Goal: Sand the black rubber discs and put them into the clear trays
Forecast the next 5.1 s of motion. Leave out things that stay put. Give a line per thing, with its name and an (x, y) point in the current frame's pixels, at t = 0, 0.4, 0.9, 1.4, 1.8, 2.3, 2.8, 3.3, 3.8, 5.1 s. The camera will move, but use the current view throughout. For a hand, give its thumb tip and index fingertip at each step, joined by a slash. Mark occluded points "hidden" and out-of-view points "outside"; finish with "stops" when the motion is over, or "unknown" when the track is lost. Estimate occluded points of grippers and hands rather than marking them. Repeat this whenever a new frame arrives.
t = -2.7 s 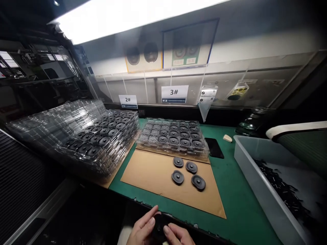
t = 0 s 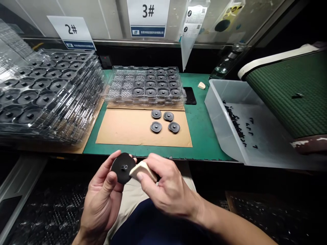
black rubber disc: (124, 168) (125, 169) (123, 168) (123, 166) (124, 189) (120, 169) (120, 181) (107, 167) (117, 172) (135, 174)
cream sanding block: (142, 171) (141, 166) (139, 167) (138, 169) (126, 182) (132, 165) (123, 171) (122, 167) (130, 152) (146, 183)
left hand: (114, 168)/(117, 152) (114, 168)/(119, 154) (112, 168)/(115, 153) (115, 168)/(115, 152) (119, 169)/(134, 167) (111, 170)/(116, 156) (112, 168)/(124, 162) (106, 176)/(96, 157) (104, 176)/(111, 157) (132, 173)/(134, 157)
right hand: (143, 171)/(149, 180) (142, 170)/(144, 175) (140, 168)/(147, 177) (138, 166)/(144, 176) (133, 181)/(127, 180) (132, 169)/(139, 176) (127, 176)/(128, 175) (123, 170)/(134, 174) (132, 156)/(124, 147) (141, 163)/(137, 174)

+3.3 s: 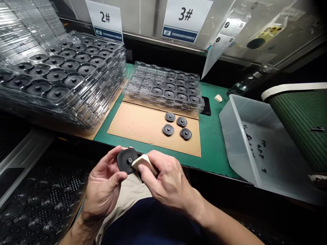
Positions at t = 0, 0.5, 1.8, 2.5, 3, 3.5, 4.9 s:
black rubber disc: (128, 161) (133, 166) (149, 173) (145, 168) (149, 169) (152, 170) (152, 181)
cream sanding block: (143, 163) (152, 150) (160, 184) (158, 183) (157, 183) (163, 184) (169, 182)
left hand: (127, 169)/(118, 148) (123, 168)/(127, 151) (149, 171)/(148, 155) (153, 164)/(143, 153) (153, 169)/(147, 152) (142, 165)/(148, 155) (159, 190)/(145, 169)
right hand: (143, 166)/(155, 173) (153, 155)/(147, 144) (158, 163)/(150, 173) (157, 171)/(153, 190) (160, 170)/(155, 183) (162, 163)/(156, 182) (167, 183)/(166, 187)

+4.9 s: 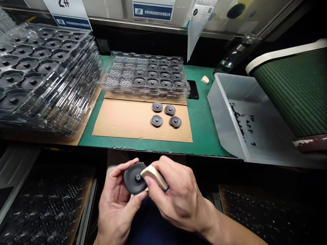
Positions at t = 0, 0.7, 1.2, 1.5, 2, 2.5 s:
black rubber disc: (136, 178) (136, 179) (146, 192) (138, 178) (139, 182) (136, 177)
cream sanding block: (154, 176) (149, 172) (148, 181) (152, 168) (150, 163) (156, 165)
left hand: (144, 186)/(129, 166) (144, 192)/(131, 166) (134, 197)/(147, 168) (135, 189)/(132, 160) (133, 192)/(132, 161) (131, 187)/(129, 158)
right hand: (151, 178)/(150, 181) (149, 176)/(148, 181) (150, 182)/(142, 183) (151, 174)/(153, 177) (151, 168)/(148, 166) (159, 170)/(149, 166)

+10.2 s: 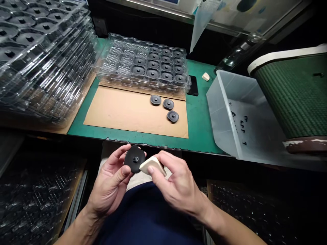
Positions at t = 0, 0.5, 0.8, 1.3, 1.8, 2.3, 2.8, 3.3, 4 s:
black rubber disc: (135, 159) (140, 167) (134, 161) (137, 178) (135, 191) (131, 165) (129, 162) (130, 165) (136, 172)
cream sanding block: (152, 165) (147, 160) (153, 158) (145, 166) (135, 190) (144, 172) (159, 150) (149, 165) (153, 191)
left hand: (129, 163)/(129, 147) (131, 162)/(140, 152) (133, 171)/(125, 147) (128, 170)/(140, 160) (131, 169)/(146, 176) (133, 179)/(124, 151) (124, 167)/(125, 149) (130, 173)/(124, 150) (128, 178)/(130, 155)
right hand: (153, 165)/(155, 172) (149, 167)/(147, 165) (151, 165)/(154, 172) (150, 169)/(142, 165) (145, 187)/(136, 182) (142, 174)/(149, 182) (158, 152)/(156, 154) (149, 167)/(149, 173) (147, 170)/(146, 180)

